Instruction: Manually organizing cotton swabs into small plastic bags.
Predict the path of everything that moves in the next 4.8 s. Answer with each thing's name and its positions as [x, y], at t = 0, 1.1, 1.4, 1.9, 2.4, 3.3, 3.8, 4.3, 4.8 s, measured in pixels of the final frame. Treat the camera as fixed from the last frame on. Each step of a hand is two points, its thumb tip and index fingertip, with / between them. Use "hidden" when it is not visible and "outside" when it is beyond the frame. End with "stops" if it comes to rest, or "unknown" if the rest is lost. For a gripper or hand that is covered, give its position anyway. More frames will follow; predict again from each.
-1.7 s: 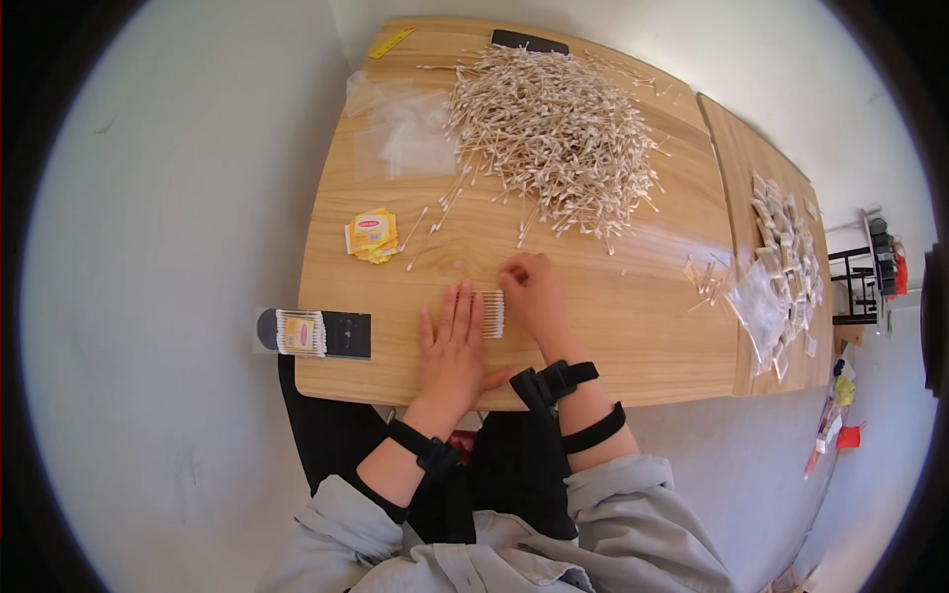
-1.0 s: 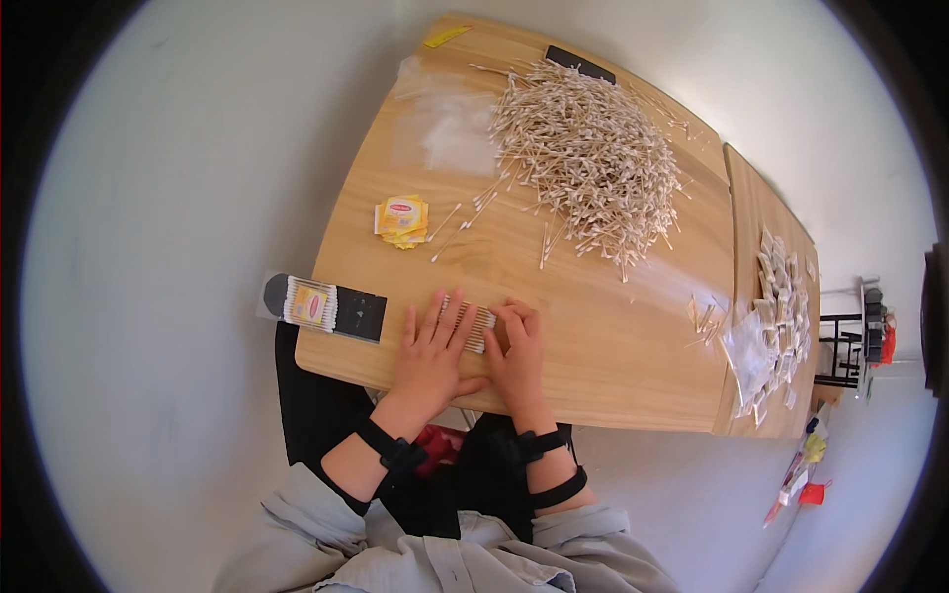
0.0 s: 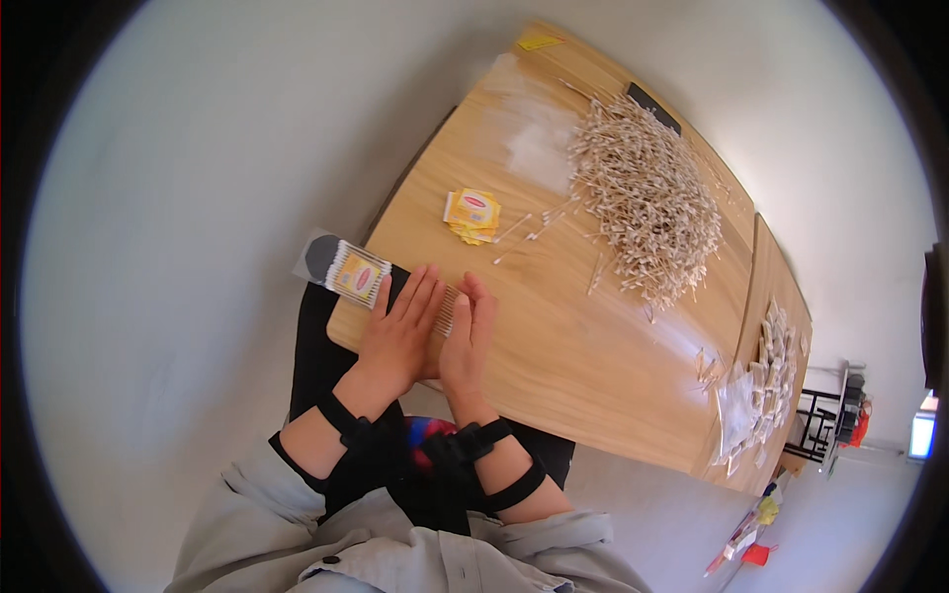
clear plastic bag with yellow label: [351, 273] [351, 273] [351, 273] [351, 273] [351, 273] [360, 274] [364, 280] stops
row of cotton swabs: [443, 310] [428, 302] [427, 303] [434, 306] [443, 311] [422, 303] [415, 303] [415, 301] [403, 294]
left hand: [439, 356]/[439, 283] [422, 360]/[395, 277] [428, 370]/[409, 285] [439, 362]/[425, 280] [446, 368]/[428, 279] [341, 248]/[307, 227] [348, 240]/[349, 251] stops
right hand: [469, 299]/[472, 276] [463, 280]/[476, 248] [462, 280]/[472, 246] [460, 281]/[475, 248] [494, 293]/[526, 262] [461, 279]/[473, 245] [459, 280]/[466, 244] [454, 274]/[465, 242] [431, 267]/[442, 230]

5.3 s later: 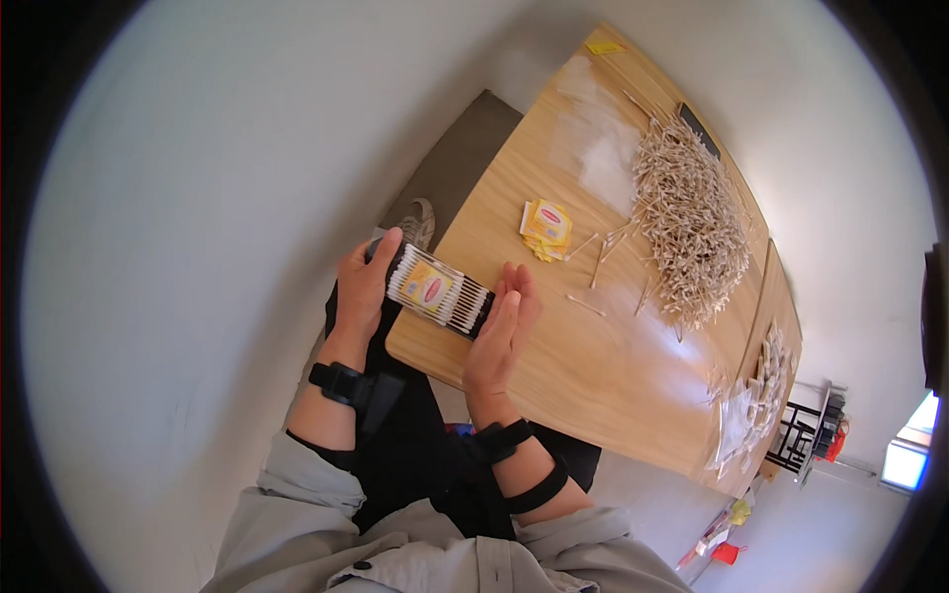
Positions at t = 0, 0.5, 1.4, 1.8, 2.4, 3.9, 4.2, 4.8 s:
row of cotton swabs: hidden hidden hidden hidden hidden [533, 336] [548, 351] [560, 344]
left hand: [395, 231]/[403, 250] [405, 241]/[408, 255] [536, 368]/[543, 312] [541, 368]/[554, 314] unknown
right hand: [513, 294]/[518, 267] [475, 275]/[481, 246] [558, 319]/[572, 307] [574, 257]/[592, 252] [613, 243]/[614, 228] [576, 315]/[594, 304] [569, 313]/[584, 301] [599, 312]/[614, 303]

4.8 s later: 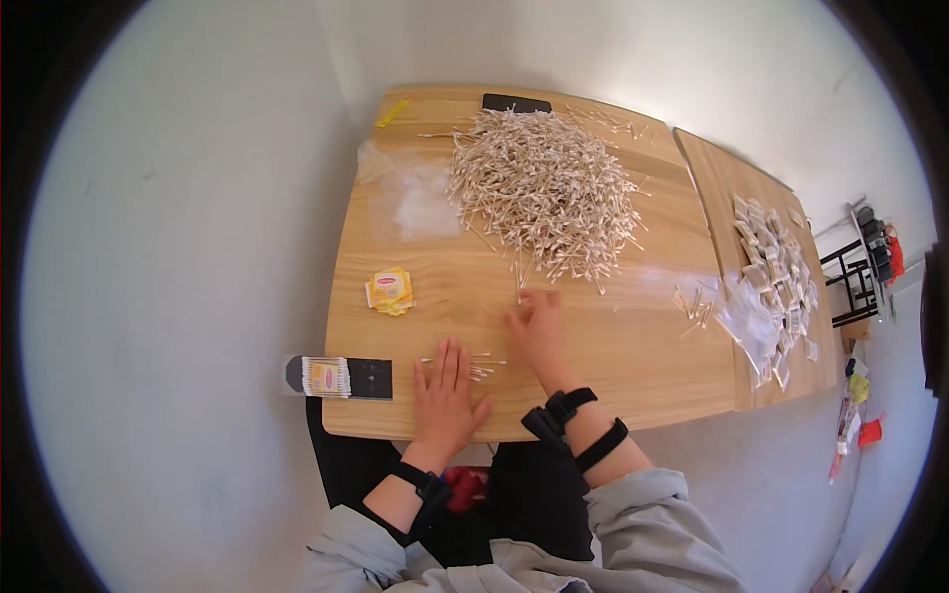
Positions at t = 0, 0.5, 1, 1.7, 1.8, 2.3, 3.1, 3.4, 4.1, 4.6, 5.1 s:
left hand: [487, 398]/[461, 349] [488, 400]/[471, 352] [491, 396]/[474, 349] [491, 398]/[471, 349] [491, 398]/[471, 350] [493, 399]/[473, 352] [493, 399]/[474, 354] [494, 398]/[474, 353] [493, 398]/[473, 352] [495, 405]/[469, 333] [501, 415]/[472, 343]
right hand: [499, 320]/[511, 303] [505, 311]/[510, 300] [487, 328]/[485, 324] [490, 263]/[493, 250] [487, 277]/[489, 267] [507, 253]/[519, 253] [515, 258]/[521, 259] [519, 313]/[523, 309] [513, 329]/[515, 321] [533, 344]/[531, 327] [516, 337]/[504, 320]

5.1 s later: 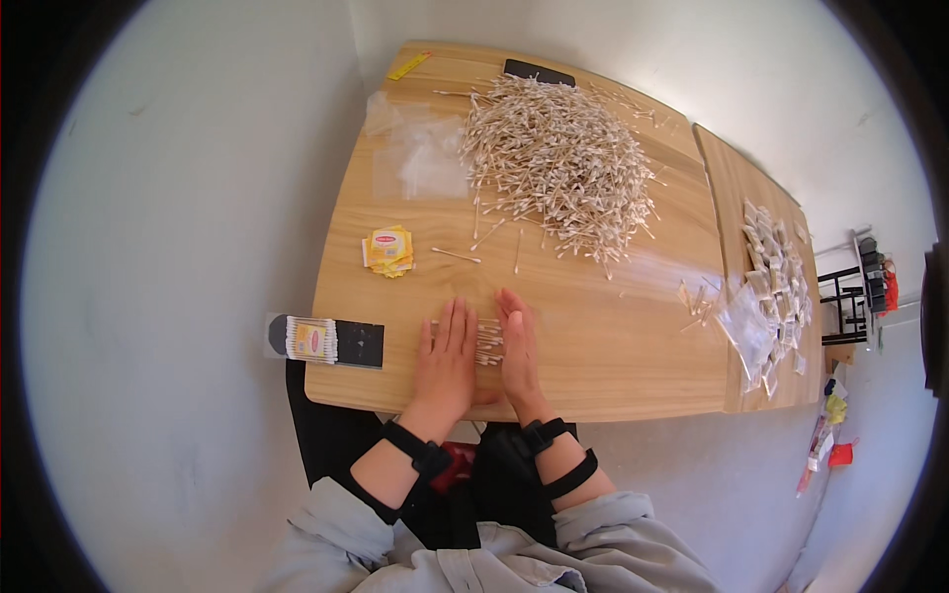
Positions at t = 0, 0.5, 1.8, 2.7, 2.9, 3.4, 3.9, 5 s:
row of cotton swabs: [485, 341] [485, 347] [483, 350] [466, 348] [469, 348] [434, 349] [393, 345] [394, 344]
single cotton swab: hidden hidden hidden [475, 324] [497, 309] [512, 276] stops
left hand: [492, 392]/[469, 313] [495, 401]/[471, 320] [480, 388]/[461, 317] [485, 397]/[449, 324] [489, 396]/[452, 323] [446, 391]/[416, 319] [413, 387]/[380, 318] [410, 380]/[377, 314]
right hand: [518, 313]/[506, 293] [528, 317]/[515, 296] [522, 327]/[515, 304] [483, 324]/[486, 307] [500, 313]/[502, 301] [455, 317]/[445, 298] [402, 319]/[401, 297] [416, 316]/[423, 286]

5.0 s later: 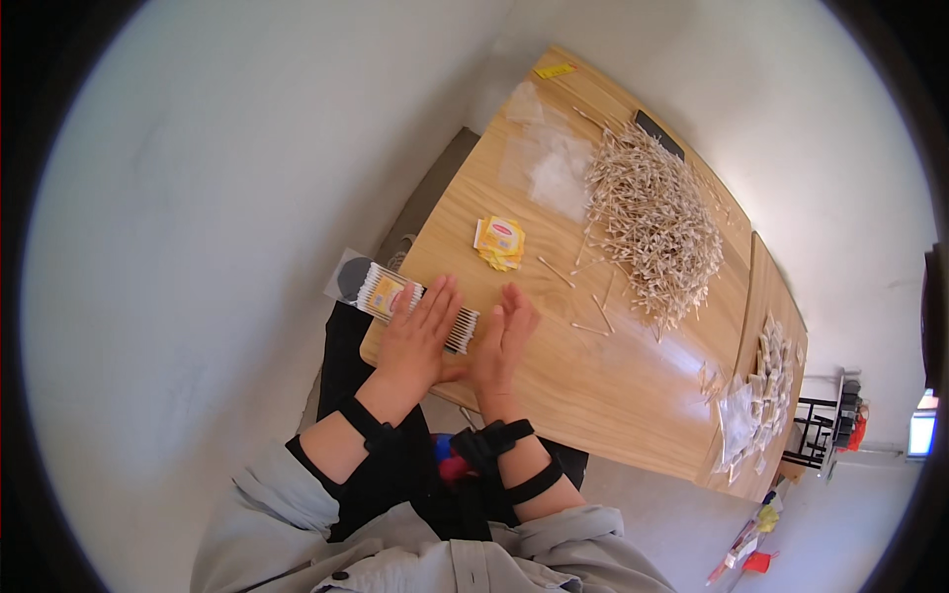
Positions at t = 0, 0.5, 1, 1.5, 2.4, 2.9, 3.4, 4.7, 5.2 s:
row of cotton swabs: [460, 329] [461, 327] [458, 328] [449, 324] [431, 317] [427, 315] [428, 313] [423, 314] [430, 317]
left hand: [460, 369]/[456, 294] [459, 367]/[457, 295] [451, 361]/[457, 296] [453, 375]/[458, 297] [368, 255]/[367, 273] [366, 255]/[365, 269] [372, 250]/[360, 235] [369, 249]/[369, 271] [368, 250]/[371, 270]
right hand: [497, 312]/[513, 286] [499, 296]/[502, 276] [489, 296]/[497, 275] [472, 299]/[495, 267] [468, 302]/[481, 269] [461, 297]/[475, 263] [460, 293]/[471, 260] [455, 294]/[466, 261] [482, 305]/[497, 281]

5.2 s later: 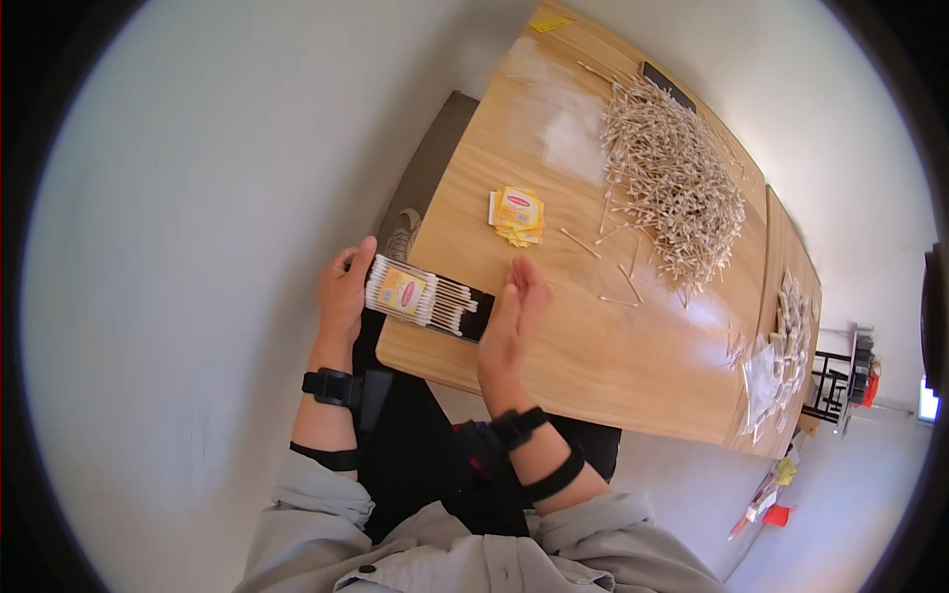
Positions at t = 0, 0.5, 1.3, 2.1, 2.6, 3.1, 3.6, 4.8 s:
clear plastic bag with yellow label: [399, 291] [405, 291] [404, 291] [401, 289] [404, 289] [376, 279] [299, 276] [530, 381]
left hand: [369, 239]/[376, 260] [377, 242]/[382, 260] [370, 240]/[378, 261] [343, 256]/[350, 274] [387, 269]/[383, 261] [401, 277]/[397, 266] [334, 268]/[327, 256] [557, 377]/[557, 367]
right hand: [504, 287]/[516, 259] [497, 285]/[500, 255] [466, 269]/[461, 241] [437, 270]/[443, 239] [456, 268]/[455, 239] [404, 259]/[409, 226] [332, 267]/[347, 198] [564, 447]/[578, 434]

